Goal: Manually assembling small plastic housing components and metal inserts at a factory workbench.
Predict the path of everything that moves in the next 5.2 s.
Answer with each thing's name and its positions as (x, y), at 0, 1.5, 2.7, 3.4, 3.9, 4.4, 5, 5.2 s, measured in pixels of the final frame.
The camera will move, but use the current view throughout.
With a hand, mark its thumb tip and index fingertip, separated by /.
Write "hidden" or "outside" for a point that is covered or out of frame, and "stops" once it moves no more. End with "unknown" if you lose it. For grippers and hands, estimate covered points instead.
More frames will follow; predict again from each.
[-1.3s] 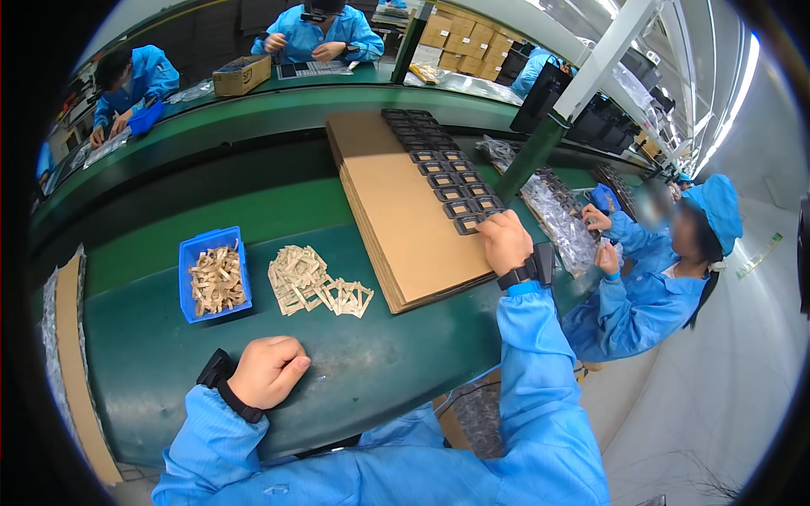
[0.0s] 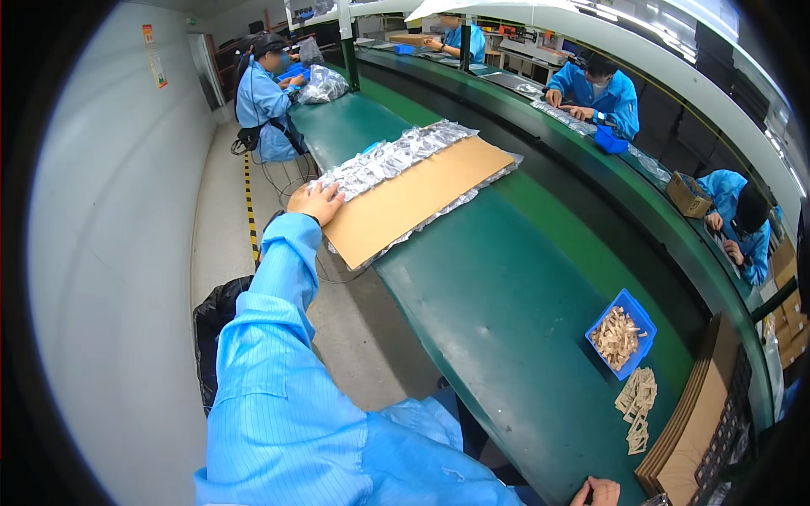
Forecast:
dark gray plastic housing: hidden (446, 256) (532, 336) (568, 354) (595, 368) (558, 354) stops
dark gray plastic housing: hidden hidden (542, 366) (547, 392) stops
dark gray plastic housing: hidden hidden (569, 387) (589, 405) (596, 411) (604, 416) stops
silver plastic housing: hidden (437, 204) (437, 204) (437, 204) (437, 204) (472, 243) (522, 303) (529, 291)
bunch of clear plastic bags: hidden hidden (572, 386) (593, 406) (583, 414) (604, 436) (544, 439) (526, 431)
left hand: (341, 196)/(334, 184) (442, 288)/(444, 251) (528, 367)/(538, 363) (582, 375)/(588, 375) (587, 387)/(599, 383) (474, 221)/(464, 197) (509, 312)/(512, 307) (517, 309)/(522, 308)
right hand: (594, 482)/(595, 479) (587, 487)/(591, 483) (586, 410)/(589, 405) (610, 413)/(612, 411) (592, 403)/(602, 392) (615, 422)/(617, 423) (545, 424)/(556, 420) (527, 426)/(532, 416)

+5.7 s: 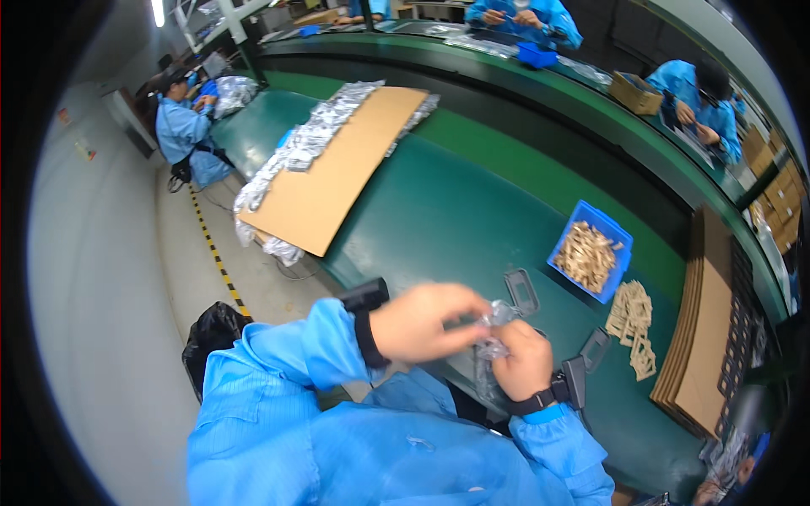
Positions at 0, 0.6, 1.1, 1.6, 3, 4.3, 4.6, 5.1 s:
silver plastic housing: hidden hidden hidden hidden (402, 265) (420, 280) (410, 276) (396, 271)
dark gray plastic housing: hidden hidden (355, 159) (486, 257) stops
bunch of clear plastic bags: (489, 354) (505, 342) (503, 348) (514, 343) (509, 358) (500, 366) (511, 360) (505, 375)
left hand: (473, 328)/(480, 311) (327, 149)/(309, 137) (359, 170)/(359, 167) (461, 270)/(472, 250) (463, 338)/(482, 323) (459, 355)/(472, 349) (437, 293)/(434, 257) (460, 286)/(474, 258)
right hand: (494, 348)/(489, 327) (524, 338)/(515, 323) (515, 345)/(501, 326) (518, 337)/(511, 321) (492, 348)/(498, 319) (477, 359)/(484, 335) (497, 346)/(513, 349) (490, 353)/(510, 361)

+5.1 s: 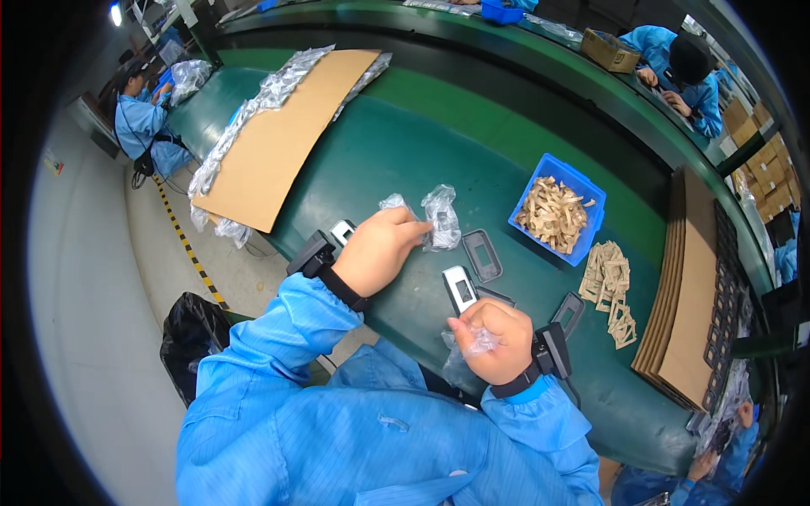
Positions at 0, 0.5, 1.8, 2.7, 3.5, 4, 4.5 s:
dark gray plastic housing: (396, 209) hidden (390, 188) stops
bunch of clear plastic bags: (470, 348) (469, 346) (530, 331) hidden hidden hidden hidden
housing in clear bag: hidden hidden hidden hidden hidden (299, 71) (318, 80)
left hand: (419, 252)/(431, 221) (423, 217)/(433, 209) (530, 345)/(537, 330) (193, 355)/(181, 345) (276, 83)/(273, 79) (308, 79)/(298, 71) (323, 94)/(324, 91)
right hand: (452, 324)/(473, 333) (448, 324)/(469, 331) (560, 297)/(531, 282) (495, 306)/(458, 302) (469, 353)/(449, 328) (477, 361)/(459, 336) (475, 354)/(455, 333)

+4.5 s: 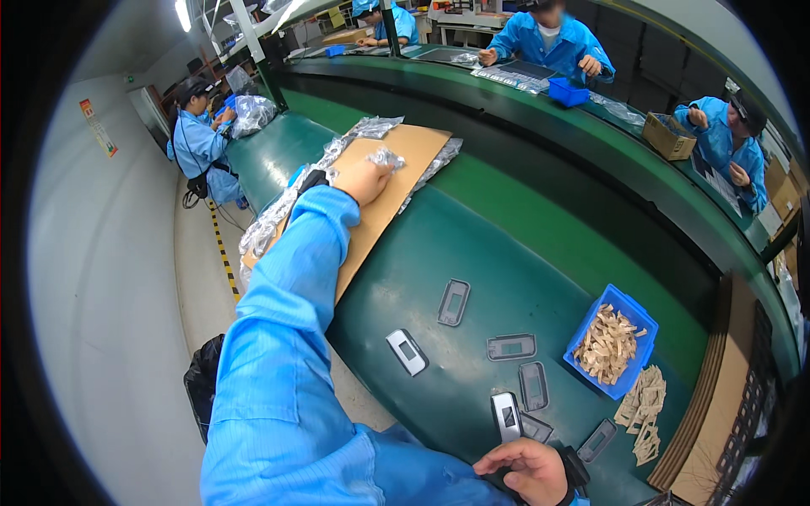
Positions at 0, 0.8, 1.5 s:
housing in clear bag: hidden (381, 199) (348, 183)
left hand: (388, 174)/(389, 168) (367, 203)/(348, 190) (334, 174)/(326, 163)
right hand: (507, 477)/(492, 455) (489, 474)/(480, 453) (463, 469)/(459, 449)

